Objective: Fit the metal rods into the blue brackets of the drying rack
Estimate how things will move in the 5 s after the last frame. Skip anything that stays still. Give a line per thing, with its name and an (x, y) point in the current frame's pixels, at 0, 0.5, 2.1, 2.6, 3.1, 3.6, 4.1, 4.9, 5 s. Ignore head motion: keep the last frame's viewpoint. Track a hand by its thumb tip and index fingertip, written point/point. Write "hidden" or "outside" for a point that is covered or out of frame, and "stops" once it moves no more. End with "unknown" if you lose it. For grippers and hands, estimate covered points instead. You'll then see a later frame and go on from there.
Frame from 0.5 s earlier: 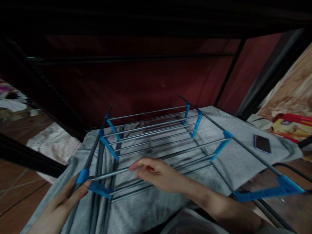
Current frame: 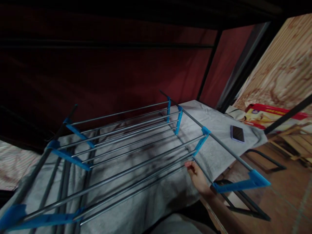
metal drying rack with blue brackets: (139, 153) (142, 149) (142, 147) (143, 146) stops
right hand: (187, 168)/(185, 166) (198, 169)/(196, 161) (201, 165)/(195, 163) (198, 163)/(195, 163) (196, 160)/(196, 159) (189, 136)/(189, 134) unknown

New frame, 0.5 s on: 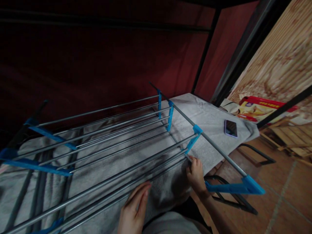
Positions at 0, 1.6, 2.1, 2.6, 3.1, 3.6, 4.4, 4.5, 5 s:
metal drying rack with blue brackets: (129, 151) (131, 147) (131, 145) (134, 146) (133, 145) (134, 145) (134, 143) (134, 144) (129, 148)
right hand: (190, 167)/(188, 159) (193, 163)/(188, 161) (190, 160)/(188, 160) (188, 157)/(188, 156) (181, 133)/(181, 131) unknown

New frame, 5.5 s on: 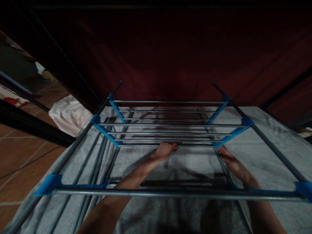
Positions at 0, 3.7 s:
left hand: (177, 148)/(177, 146) (121, 146)/(121, 146)

